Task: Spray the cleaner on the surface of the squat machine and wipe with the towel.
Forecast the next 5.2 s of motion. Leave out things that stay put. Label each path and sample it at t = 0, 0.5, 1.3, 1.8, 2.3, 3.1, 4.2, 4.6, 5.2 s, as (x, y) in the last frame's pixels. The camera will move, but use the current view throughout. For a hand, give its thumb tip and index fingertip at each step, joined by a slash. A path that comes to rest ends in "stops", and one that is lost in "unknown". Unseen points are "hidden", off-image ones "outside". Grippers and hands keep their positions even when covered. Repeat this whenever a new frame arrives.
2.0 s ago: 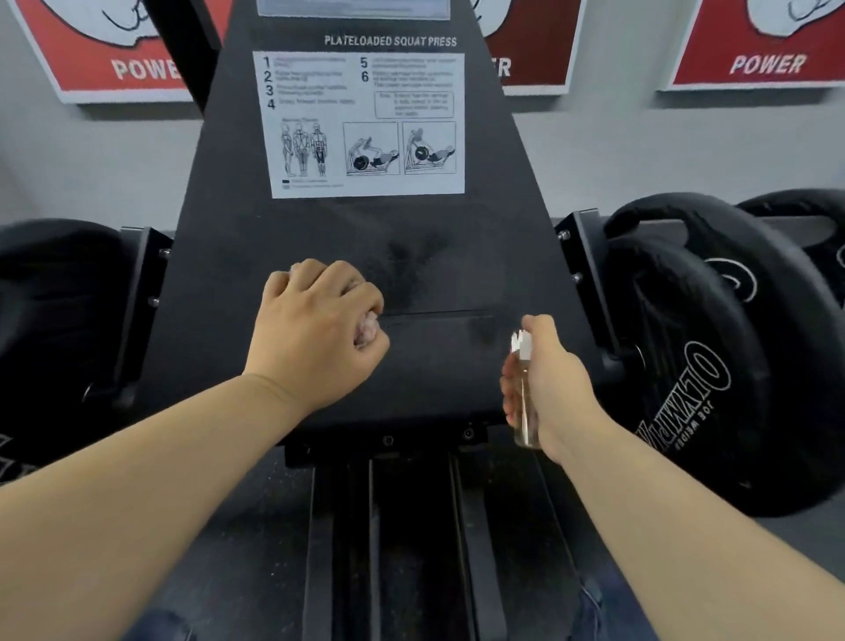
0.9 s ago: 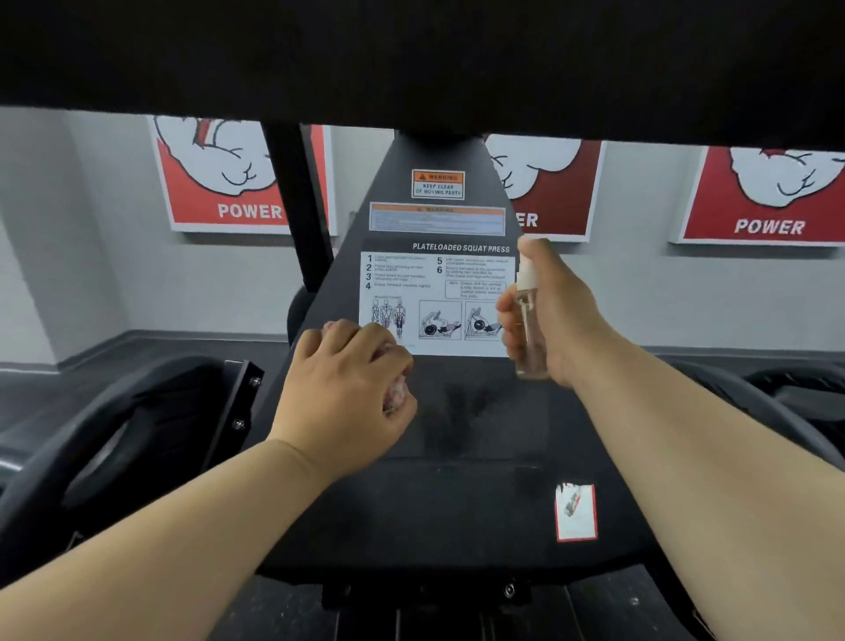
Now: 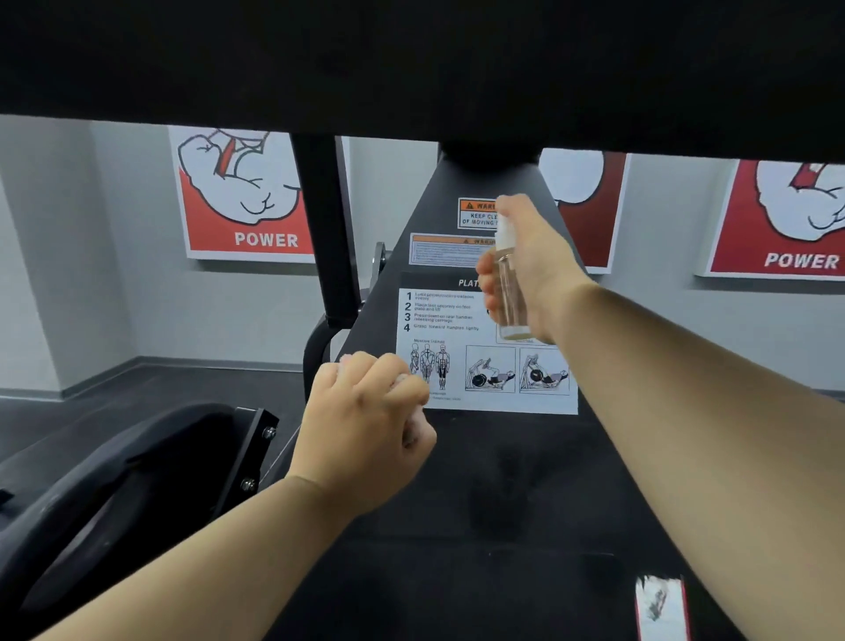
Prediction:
small clear spray bottle: (510, 280) (490, 274) (498, 474) (665, 616) outside outside outside outside outside
pink towel: (412, 426) (430, 452) (396, 495) (484, 579) outside outside outside outside (507, 587)
left hand: (404, 411)/(400, 420) (423, 438)/(423, 440) (395, 487)/(393, 487) (490, 569)/(483, 568) outside outside outside outside (445, 494)/(470, 502)
right hand: (492, 204)/(484, 261) (479, 199)/(474, 250) (467, 389)/(469, 449) (643, 516)/(639, 575) (654, 640)/outside outside outside outside (554, 548)/(559, 578)

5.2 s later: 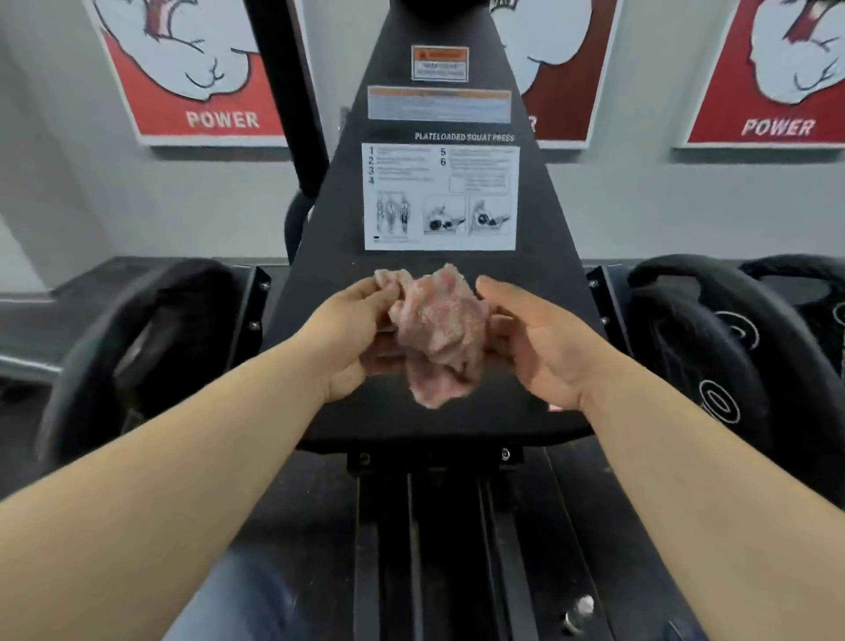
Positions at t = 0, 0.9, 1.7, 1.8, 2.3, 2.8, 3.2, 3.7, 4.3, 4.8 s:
pink towel: (438, 333) (456, 323) (456, 307) (454, 303) (453, 282) (505, 244) (507, 131) (470, 43) (443, 67) (394, 86)
left hand: (399, 288)/(416, 291) (396, 306)/(398, 308) (386, 277)/(404, 277) (384, 281)/(407, 254) (449, 223)/(449, 242) (445, 193)/(459, 164) (436, 161)/(443, 133) (418, 126)/(420, 99) (405, 119)/(396, 85) (350, 112)/(352, 87)
right hand: (462, 295)/(468, 319) (454, 260)/(449, 265) (487, 275)/(488, 262) (493, 276)/(490, 258) (457, 256)/(457, 264) (503, 263)/(494, 238) (507, 158)/(492, 130) (474, 61)/(454, 20) (447, 96)/(423, 59) (403, 106)/(374, 81)

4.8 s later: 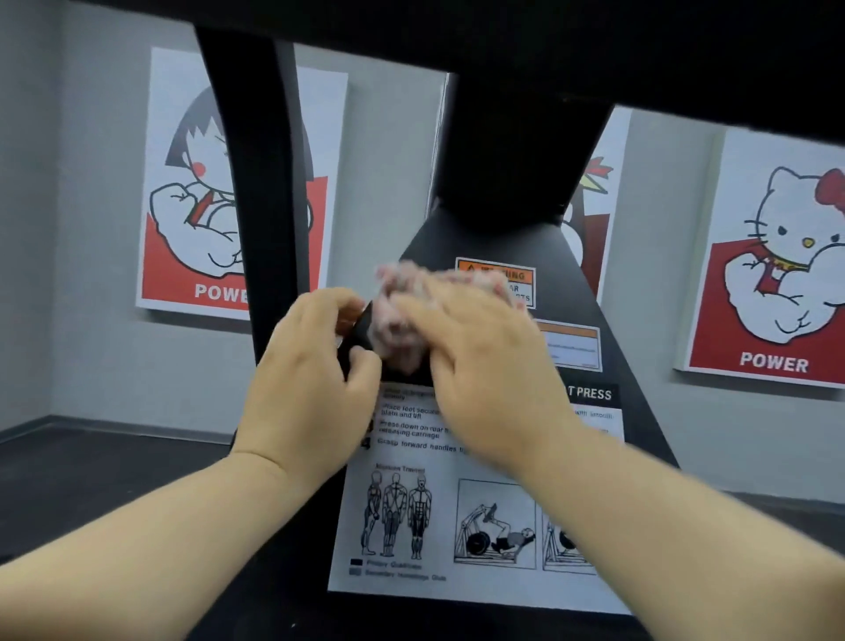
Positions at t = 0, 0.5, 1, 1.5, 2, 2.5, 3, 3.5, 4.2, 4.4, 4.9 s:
pink towel: (429, 309) (407, 324) (483, 261) (540, 264) (623, 399) (647, 480) (642, 476) (607, 422) outside (624, 476) (566, 442)
left hand: (354, 338)/(364, 304) (312, 349)/(352, 330) (481, 264)/(497, 210) (579, 308)/(578, 272) (643, 462)/(646, 409) (638, 553)/(659, 501) (633, 529)/(648, 475) (614, 481)/(622, 417) outside (594, 508)/(625, 478) (570, 474)/(570, 494)
right hand: (440, 339)/(398, 299) (435, 343)/(386, 304) (666, 384)/(634, 400) (662, 394)/(610, 433) (688, 441)/(625, 458) (704, 478)/(638, 503) (738, 542)/(672, 556) (786, 606)/(686, 583) (781, 608)/(698, 579) (777, 606)/(712, 551) (729, 604)/(727, 523)

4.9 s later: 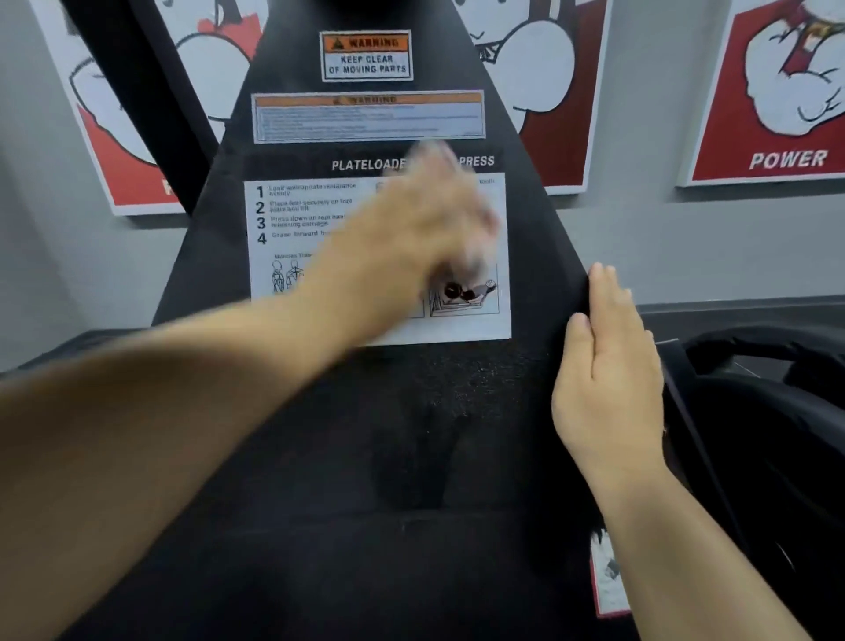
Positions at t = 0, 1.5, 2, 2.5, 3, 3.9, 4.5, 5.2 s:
pink towel: (446, 209) (241, 335) (251, 281) (367, 240) (453, 243) (518, 272) (543, 391) (426, 392)
left hand: (447, 234)/(459, 257) (234, 383)/(267, 331) (260, 332)/(284, 277) (386, 299)/(411, 245) (462, 300)/(480, 252) (513, 324)/(542, 279) (446, 436)/(468, 370) (315, 409)/(323, 331)
right hand: (586, 316)/(601, 260) (432, 231)/(430, 169) (443, 252)/(432, 196) (582, 302)/(598, 245) (614, 330)/(593, 289) (655, 351)/(622, 324) (540, 425)/(541, 366) (434, 417)/(414, 381)

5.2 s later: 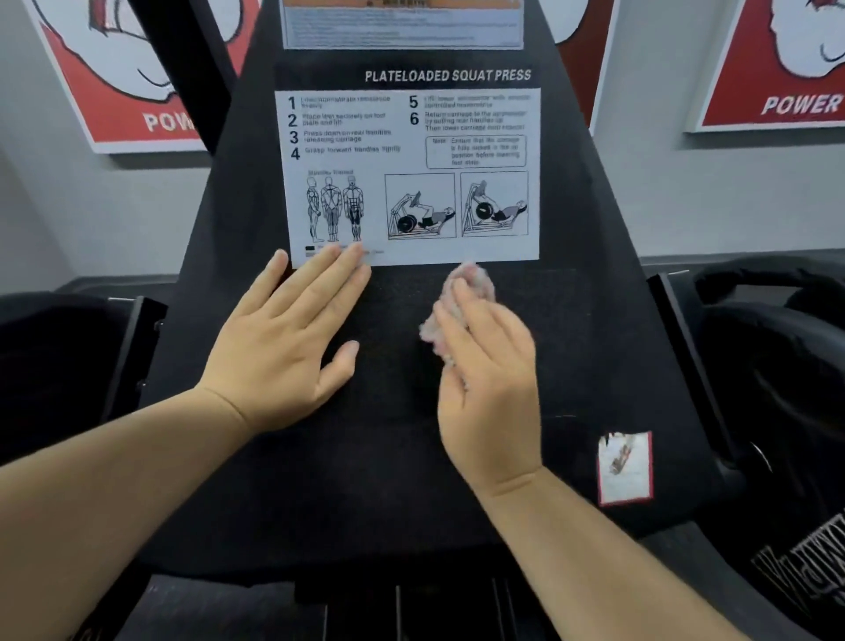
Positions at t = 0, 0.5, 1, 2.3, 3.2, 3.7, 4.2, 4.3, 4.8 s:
pink towel: (457, 311) (410, 319) (329, 343) (220, 241) (137, 463) (206, 424) (254, 502) (317, 374) (343, 424)
left hand: (350, 327)/(355, 253) (303, 341)/(298, 258) (237, 330)/(219, 254) (124, 287)/(195, 277) (81, 362)/(157, 371) (161, 422)/(168, 360) (233, 424)/(263, 396) (246, 396)/(275, 360) (252, 397)/(294, 347)
right hand: (464, 333)/(444, 301) (414, 337)/(392, 314) (340, 359)/(306, 333) (249, 260)/(208, 228) (134, 476)/(116, 452) (224, 417)/(198, 401) (258, 495)/(253, 496) (335, 357)/(310, 355) (365, 437)/(324, 451)

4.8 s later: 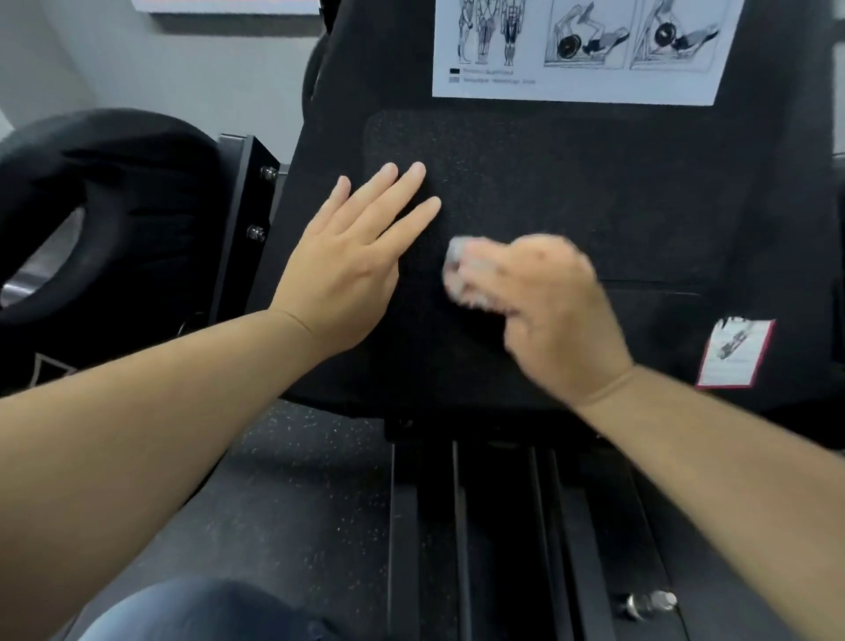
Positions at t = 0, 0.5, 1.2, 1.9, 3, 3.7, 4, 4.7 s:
pink towel: (473, 274) (509, 421) (564, 315) (781, 271) (727, 375) (686, 376) (776, 252) (751, 39)
left hand: (377, 243)/(420, 195) (401, 240)/(438, 184) (491, 245)/(550, 194) (612, 245)/(662, 197) (702, 220)/(760, 168) (680, 262)/(731, 216) (591, 269)/(638, 220) (513, 195)/(545, 135)
right hand: (494, 288)/(451, 297) (502, 449)/(461, 438) (601, 324)/(548, 311) (787, 312)/(769, 265) (739, 389)/(731, 360) (698, 391)/(697, 351) (796, 270)/(790, 203) (772, 70)/outside

